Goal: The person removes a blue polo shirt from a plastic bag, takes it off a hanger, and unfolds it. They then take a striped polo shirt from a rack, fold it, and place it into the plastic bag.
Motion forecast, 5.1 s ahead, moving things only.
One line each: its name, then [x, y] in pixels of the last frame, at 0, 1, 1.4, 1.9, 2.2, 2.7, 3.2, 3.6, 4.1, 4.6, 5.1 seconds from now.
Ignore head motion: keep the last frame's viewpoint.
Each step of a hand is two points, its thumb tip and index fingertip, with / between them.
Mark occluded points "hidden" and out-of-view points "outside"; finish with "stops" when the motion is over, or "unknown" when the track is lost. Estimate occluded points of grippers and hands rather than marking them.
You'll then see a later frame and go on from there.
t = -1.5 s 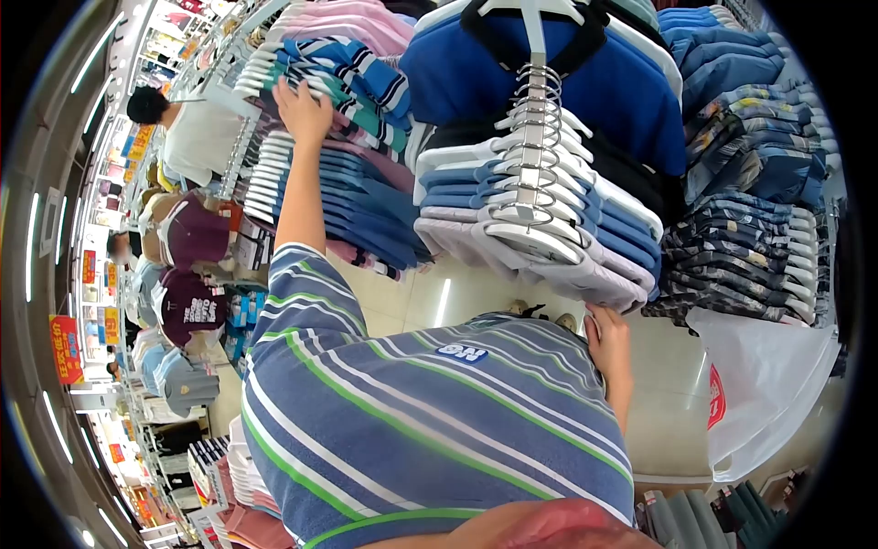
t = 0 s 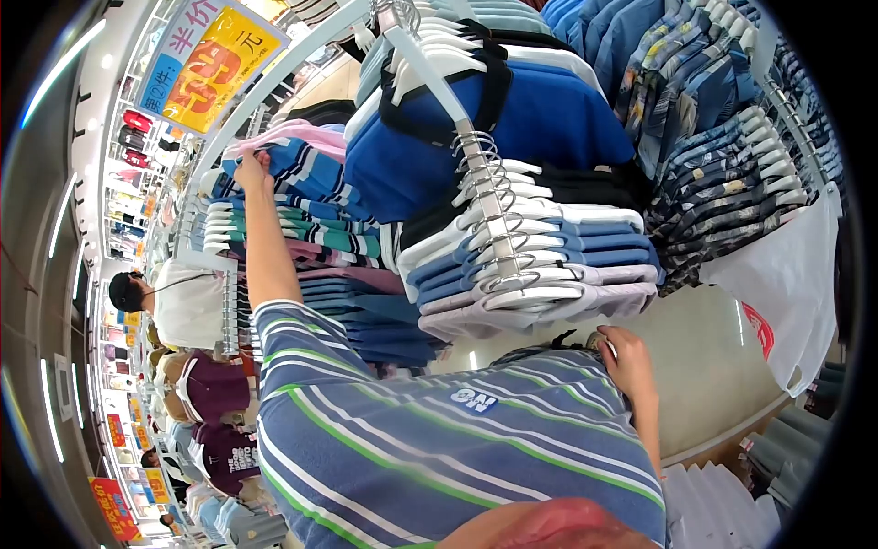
blue striped polo shirt: [310, 176] [369, 347] [411, 409] [517, 431] [599, 392] [615, 335] [586, 328] [589, 336] [596, 348] [569, 342] [553, 332]
white plastic hanger: [236, 158] [274, 362] [311, 456] [428, 460] [513, 389] [550, 304] [537, 301] stops
left hand: [251, 147]/[253, 150] [415, 388]/[370, 360] [468, 465]/[453, 422] [563, 445]/[575, 422] [639, 389]/[632, 394] [649, 349]/[643, 353] [512, 340]/[487, 322] [512, 316]/[500, 301] [514, 323]/[502, 314] [505, 348]/[478, 326] [507, 361]/[494, 345]
right hand: [605, 345]/[604, 331] [562, 356]/[558, 341] [544, 333]/[543, 312] [644, 384]/[594, 360] [725, 397]/[655, 369] [710, 329]/[683, 326] [680, 311]/[664, 300] [680, 319]/[667, 314] [693, 343]/[678, 329] [656, 317]/[654, 302] [576, 350]/[579, 343]

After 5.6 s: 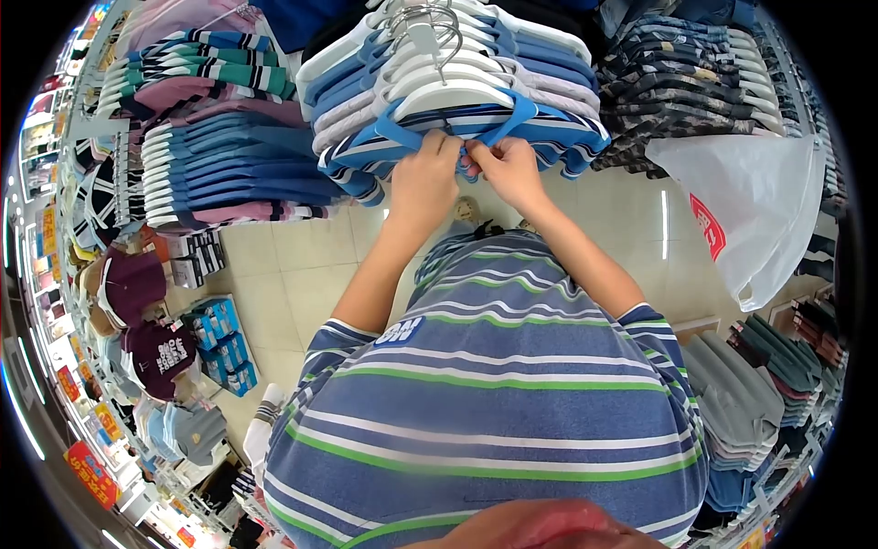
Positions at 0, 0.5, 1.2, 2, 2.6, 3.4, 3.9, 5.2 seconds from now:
blue striped polo shirt: [469, 144] [477, 135] [475, 150] [489, 198] [491, 205] [488, 207] [501, 227] [492, 212]
left hand: [453, 160]/[456, 148] [462, 159]/[457, 154] [369, 171]/[355, 155] [366, 242]/[412, 212] [440, 260]/[449, 247] [343, 259]/[368, 227] [377, 297]/[404, 252] [381, 237]/[390, 231]
right hand: [468, 144]/[472, 161] [472, 156]/[479, 167] [578, 156]/[599, 143] [594, 208]/[561, 202] [563, 252]/[561, 233] [622, 251]/[613, 211] [636, 266]/[612, 233] [614, 228]/[604, 225]

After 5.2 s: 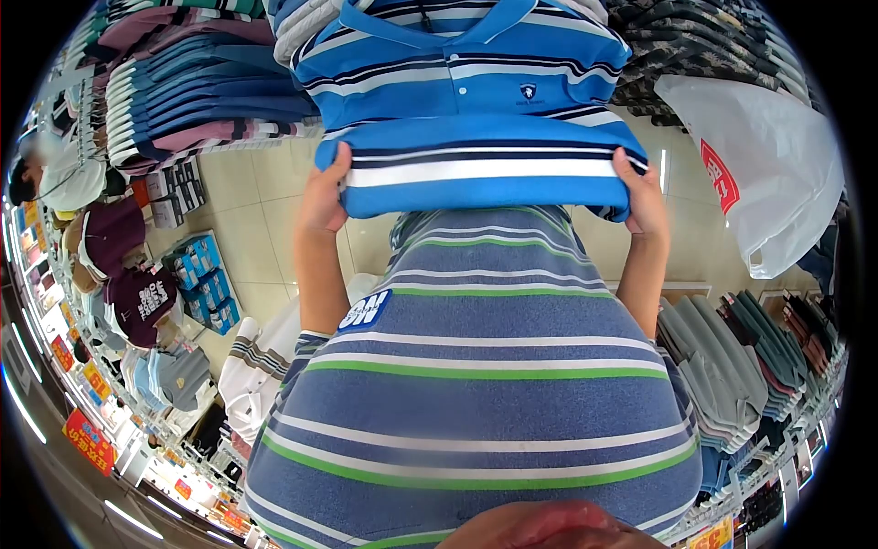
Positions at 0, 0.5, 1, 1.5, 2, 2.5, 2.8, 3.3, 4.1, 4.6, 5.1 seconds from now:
blue striped polo shirt: [473, 117] [468, 116] [475, 120] [470, 118] [476, 120] [472, 124] [472, 123] [475, 123] [476, 121] [477, 137] [469, 155]
left hand: [343, 143]/[357, 139] [386, 220]/[380, 188] [392, 180]/[393, 152] [366, 146]/[369, 140] [376, 217]/[377, 187] [368, 161]/[363, 137] [358, 148]/[357, 134] [358, 138]/[362, 131] [348, 134]/[363, 125] [302, 159]/[336, 133] [269, 228]/[302, 186]
right hand: [617, 151]/[605, 148] [577, 214]/[576, 209] [600, 168]/[592, 157] [573, 183]/[569, 175] [602, 155]/[596, 153] [582, 225]/[578, 199] [594, 174]/[593, 164] [613, 165]/[608, 138] [626, 153]/[614, 113] [639, 219]/[629, 135] [662, 218]/[643, 158]

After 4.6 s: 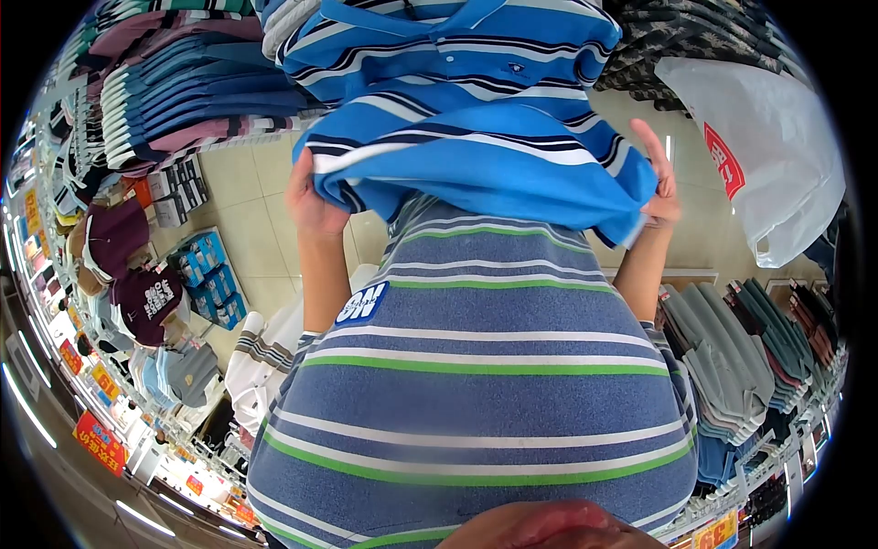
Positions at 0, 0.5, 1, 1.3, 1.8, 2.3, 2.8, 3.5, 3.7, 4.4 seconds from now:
blue striped polo shirt: [469, 124] [460, 141] [461, 103] [462, 91] [460, 106] [456, 94] [463, 95] [465, 94] [466, 97] [476, 101]
left hand: [295, 153]/[328, 125] [263, 223]/[293, 180] [271, 174]/[308, 132] [313, 149]/[324, 123] [321, 169]/[347, 150] [330, 160]/[342, 135] [340, 146]/[356, 135] [331, 144]/[371, 127] [328, 147]/[353, 123] [395, 145]/[412, 135]
right hand: [641, 204]/[628, 118] [664, 204]/[643, 141] [642, 147]/[639, 113] [628, 138]/[628, 116] [618, 164]/[611, 139] [606, 130]/[596, 117] [633, 128]/[613, 122] [610, 137]/[594, 126] [610, 129]/[592, 119] [625, 124]/[603, 115]

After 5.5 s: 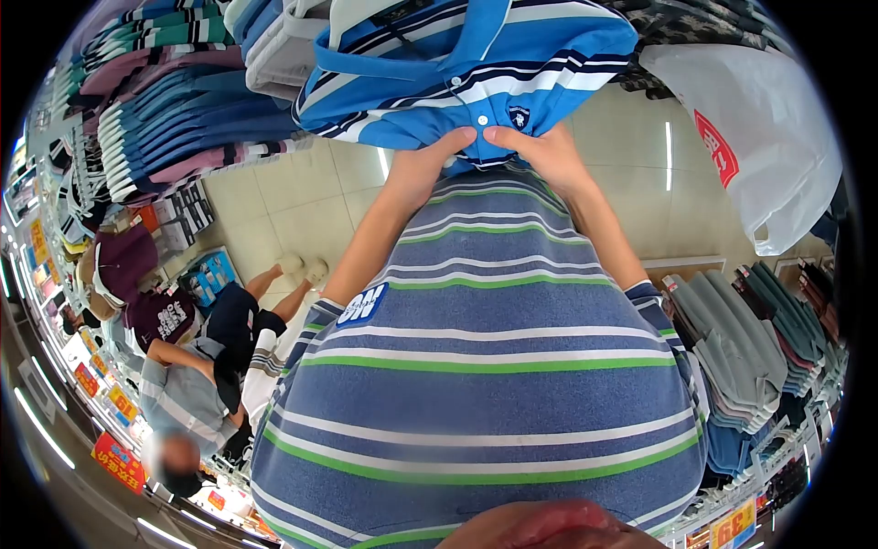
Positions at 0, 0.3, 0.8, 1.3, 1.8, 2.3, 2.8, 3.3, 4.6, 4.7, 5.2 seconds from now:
blue striped polo shirt: [473, 93] [482, 83] [471, 78] [441, 77] [418, 44] [411, 54] [405, 58] [352, 57] [399, 41] [403, 39] [423, 52]
left hand: [470, 134]/[466, 114] [481, 121]/[475, 102] [459, 118]/[448, 103] [326, 163]/[301, 169] [376, 54]/[377, 36] [396, 63]/[394, 56] [382, 68]/[391, 58] [275, 63]/[260, 46] [306, 10]/[303, 8] [305, 9]/[301, 10] [302, 60]/[297, 49]
right hand: [490, 134]/[489, 107] [504, 132]/[500, 106] [533, 110]/[531, 83] [603, 64]/[622, 44] [421, 58]/[435, 57] [418, 50]/[428, 63] [446, 59]/[460, 61] [440, 26]/outside [517, 12]/outside [525, 14]/outside [563, 46]/[567, 33]

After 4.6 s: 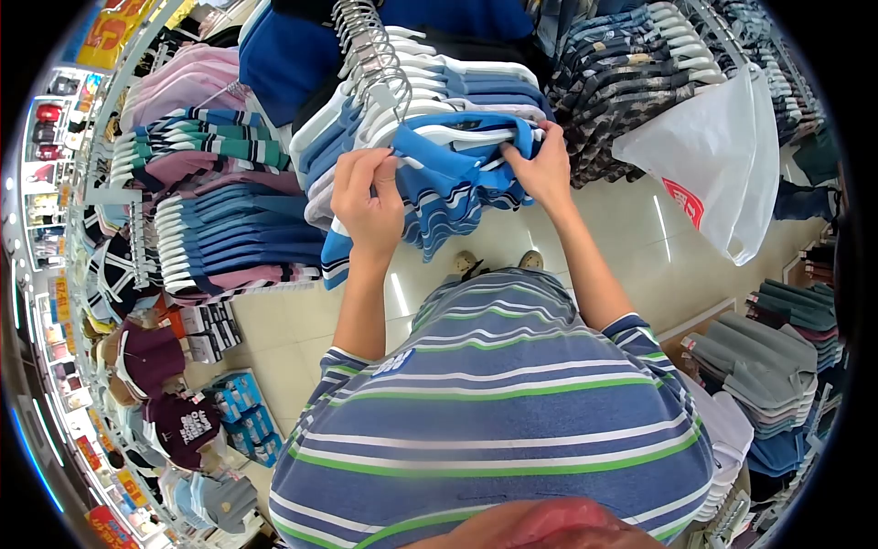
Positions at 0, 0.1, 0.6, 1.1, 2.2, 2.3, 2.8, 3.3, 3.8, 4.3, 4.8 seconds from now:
blue striped polo shirt: [446, 181] [448, 180] [461, 189] [473, 179] [480, 174] [479, 174] [485, 173] [472, 179] [464, 172] [467, 181] [452, 190]
white plastic hanger: [460, 135] [460, 135] [460, 135] [460, 135] [460, 135] [460, 135] [460, 135] [460, 135] [460, 135] [474, 148] [465, 151]
left hand: [392, 156]/[389, 154] [390, 155]/[387, 155] [373, 194]/[368, 184] [435, 168]/[432, 145] [489, 199]/[486, 191] [487, 199]/[485, 192] [475, 201]/[479, 193] [452, 220]/[456, 204] [371, 192]/[369, 184] [377, 163]/[375, 161] [371, 165]/[367, 166]
right hand: [519, 146]/[544, 125] [524, 146]/[546, 125] [554, 166]/[555, 154] [554, 162]/[565, 142] [498, 204]/[498, 203] [499, 207]/[501, 203] [496, 207]/[500, 200] [536, 178]/[565, 149] [540, 139]/[559, 104] [563, 165]/[549, 158] [543, 163]/[536, 158]

